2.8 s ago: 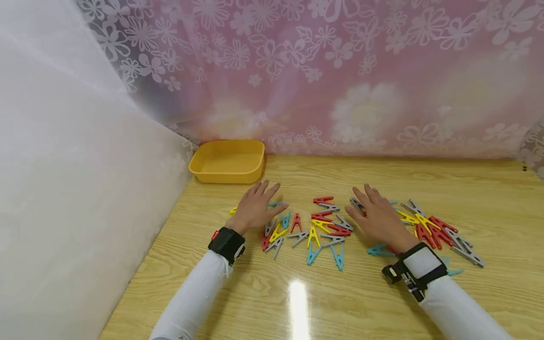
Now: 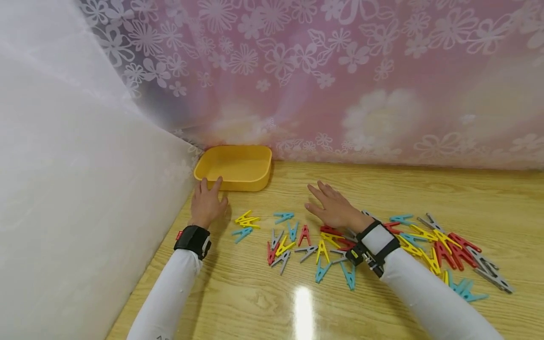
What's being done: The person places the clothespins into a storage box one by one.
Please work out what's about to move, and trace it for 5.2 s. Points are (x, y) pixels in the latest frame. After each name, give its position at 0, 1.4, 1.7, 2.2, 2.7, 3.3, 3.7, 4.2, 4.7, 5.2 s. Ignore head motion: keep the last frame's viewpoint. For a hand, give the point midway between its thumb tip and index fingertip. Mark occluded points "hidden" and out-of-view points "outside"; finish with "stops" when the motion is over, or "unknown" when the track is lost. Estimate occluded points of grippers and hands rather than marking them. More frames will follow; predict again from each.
yellow plastic storage box: (234, 167) (272, 167) (288, 167) (310, 168) (328, 167) (332, 168) (331, 168) (333, 168) (336, 171) (337, 174)
left hand: (228, 188) (268, 191) (283, 192) (309, 194) (327, 195) (306, 164) (293, 164) (290, 162) (299, 167) (296, 164)
right hand: (311, 196) (344, 197) (354, 196) (366, 198) (374, 197) (378, 186) (357, 185) (363, 183) (372, 180) (371, 177)

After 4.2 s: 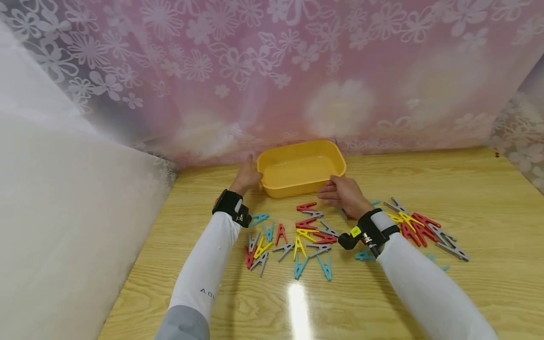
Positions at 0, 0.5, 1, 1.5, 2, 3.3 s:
yellow plastic storage box: (302, 167) (305, 170) (306, 173) (306, 176) (306, 178) (311, 178)
left hand: (261, 165) (269, 169) (266, 166) (271, 180) (276, 191) (276, 174)
right hand: (331, 180) (339, 176) (338, 173) (335, 176) (339, 168) (357, 159)

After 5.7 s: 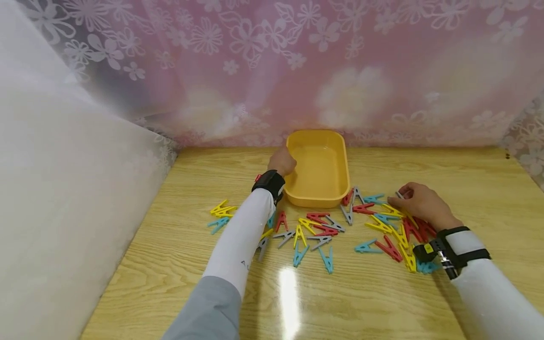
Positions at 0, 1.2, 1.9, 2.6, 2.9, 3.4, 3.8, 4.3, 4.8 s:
grey clothespin: (400, 195) (340, 152) (322, 165) (322, 182) stops
right hand: (397, 198) (340, 155) (322, 168) (347, 159) (369, 161) (403, 172) (431, 192) (449, 217) (455, 240)

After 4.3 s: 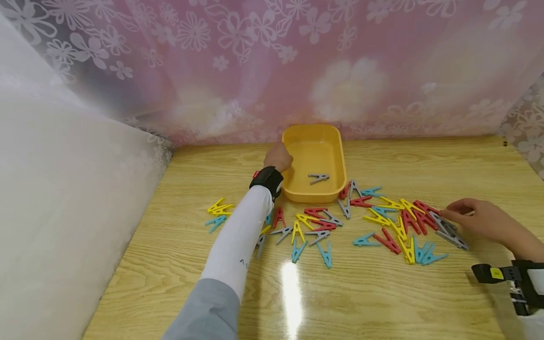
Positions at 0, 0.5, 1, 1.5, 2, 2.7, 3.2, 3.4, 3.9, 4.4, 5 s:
grey clothespin: (455, 240) (452, 234) (451, 227) (436, 194) (345, 152) (321, 190) stops
grey clothespin: (441, 223) (441, 223) (441, 223) (441, 223) (441, 223) (441, 223) (441, 223) (441, 223) (431, 213) (436, 215) (425, 195)
right hand: (449, 212) (454, 235) (451, 229) (434, 195) (343, 158) (321, 172) (383, 164) (407, 177) (438, 213) (442, 224) (431, 202)

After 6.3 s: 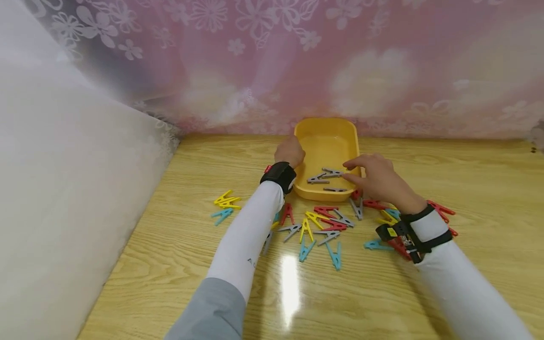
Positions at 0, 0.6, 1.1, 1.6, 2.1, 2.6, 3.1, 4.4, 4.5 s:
red clothespin: (441, 209) (441, 209) (439, 206) (439, 207) (439, 194) (375, 162) (336, 177) stops
right hand: (347, 172) (423, 177) (447, 208) (448, 213) (447, 202) (383, 169) (346, 175) (444, 218) (444, 222)

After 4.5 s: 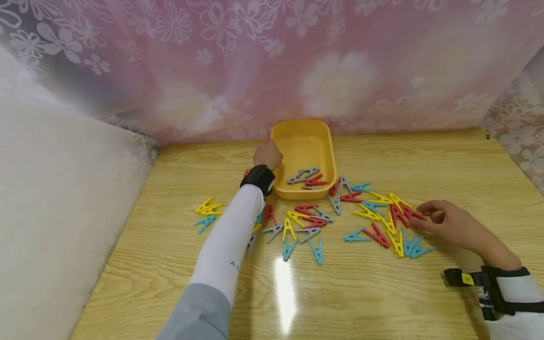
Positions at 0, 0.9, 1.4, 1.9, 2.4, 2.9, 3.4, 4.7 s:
red clothespin: (413, 214) (418, 209) (349, 174) (301, 175) (296, 186) stops
yellow clothespin: (400, 202) (400, 202) (400, 202) (400, 202) (400, 202) (400, 202) (399, 202) (312, 168)
right hand: (416, 216) (423, 215) (358, 179) (309, 178) (335, 174) (397, 186) (405, 206) (320, 172)

